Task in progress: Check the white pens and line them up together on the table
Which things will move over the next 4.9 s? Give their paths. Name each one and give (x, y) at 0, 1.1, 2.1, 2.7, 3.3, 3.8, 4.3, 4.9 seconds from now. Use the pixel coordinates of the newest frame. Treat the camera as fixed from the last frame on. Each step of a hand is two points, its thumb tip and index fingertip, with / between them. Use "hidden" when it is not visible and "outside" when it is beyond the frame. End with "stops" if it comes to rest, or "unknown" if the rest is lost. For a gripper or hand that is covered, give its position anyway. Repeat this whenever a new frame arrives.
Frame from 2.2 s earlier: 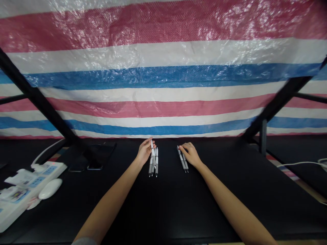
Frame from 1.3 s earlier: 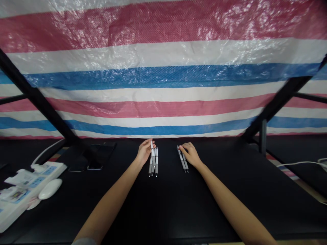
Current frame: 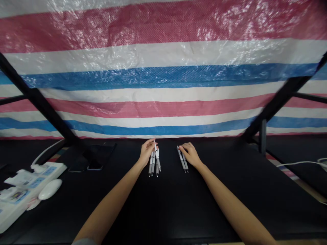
white pen with grey grip: (157, 157) (160, 164) stops
white pen with grey grip: (181, 159) (181, 158) (192, 146) (176, 149) (174, 151) (171, 148) stops
left hand: (156, 142)/(155, 139) (163, 153)/(166, 151) (161, 152)/(164, 150) (164, 150)/(165, 146) (164, 149)/(164, 149) (159, 144)/(160, 147) (160, 145)/(161, 147) (160, 145)/(158, 148)
right hand: (179, 146)/(179, 151) (176, 151)/(182, 155) (190, 139)/(190, 143) (176, 150)/(173, 147) stops

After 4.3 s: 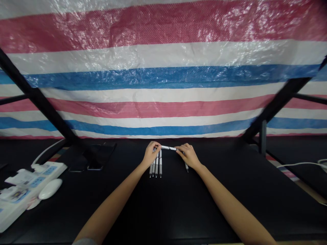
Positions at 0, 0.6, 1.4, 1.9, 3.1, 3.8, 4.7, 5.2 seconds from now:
white pen with grey grip: (171, 148) (171, 148) (170, 150) (171, 149) (166, 149) (163, 147) (168, 150) (170, 150)
left hand: (160, 145)/(161, 147) (160, 145)/(159, 149) (158, 144)/(156, 155) (161, 147)/(161, 149) (155, 141)/(152, 153) (152, 140)/(151, 149) (158, 143)/(156, 155) (159, 145)/(157, 155)

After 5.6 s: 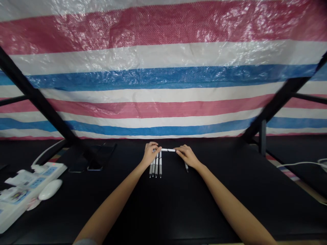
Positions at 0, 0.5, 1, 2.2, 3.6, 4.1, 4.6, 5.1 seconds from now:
white pen with grey grip: (170, 150) (170, 150) (170, 149) (169, 148) (167, 147) (154, 155) stops
left hand: (160, 147)/(160, 151) (160, 147)/(161, 147) (159, 146)/(159, 149) (159, 147)/(159, 146) (156, 143)/(155, 141) (156, 143)/(155, 139) (156, 144)/(156, 143) (156, 144)/(156, 142)
right hand: (176, 151)/(172, 150) (176, 151)/(173, 152) (177, 151)/(176, 148) (177, 148)/(178, 151) (180, 146)/(182, 156) (182, 145)/(182, 153) (184, 144)/(182, 152) (185, 143)/(182, 151)

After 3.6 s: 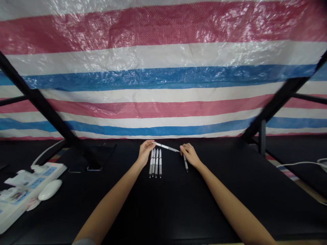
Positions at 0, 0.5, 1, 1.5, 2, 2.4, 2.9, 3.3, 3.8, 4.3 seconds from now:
white pen with grey grip: (167, 147) (154, 155) stops

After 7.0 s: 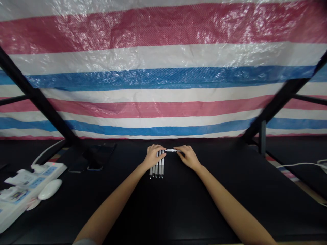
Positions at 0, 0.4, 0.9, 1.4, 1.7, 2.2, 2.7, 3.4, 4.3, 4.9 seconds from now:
white pen with grey grip: (176, 150) (174, 150) (171, 148) (171, 147) (171, 148) (171, 147) (171, 147) (171, 147) (167, 146) (163, 146)
left hand: (165, 153)/(166, 150) (162, 149)/(163, 150) (158, 145)/(158, 149) (161, 147)/(161, 146) (159, 146)/(158, 153) (159, 145)/(159, 148) (158, 146)/(159, 148) (158, 145)/(159, 146) (154, 142)/(155, 148) (149, 140)/(150, 146)

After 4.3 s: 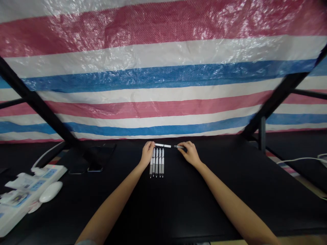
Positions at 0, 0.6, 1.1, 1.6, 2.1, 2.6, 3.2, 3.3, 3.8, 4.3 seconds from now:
right hand: (179, 147)/(177, 146) (179, 147)/(178, 145) (179, 147)/(178, 145) (179, 147)/(178, 146) (179, 148)/(177, 147) (177, 148)/(176, 147) (178, 146)/(176, 148) (178, 147)/(176, 147) (178, 146)/(178, 153) (177, 148)/(177, 150)

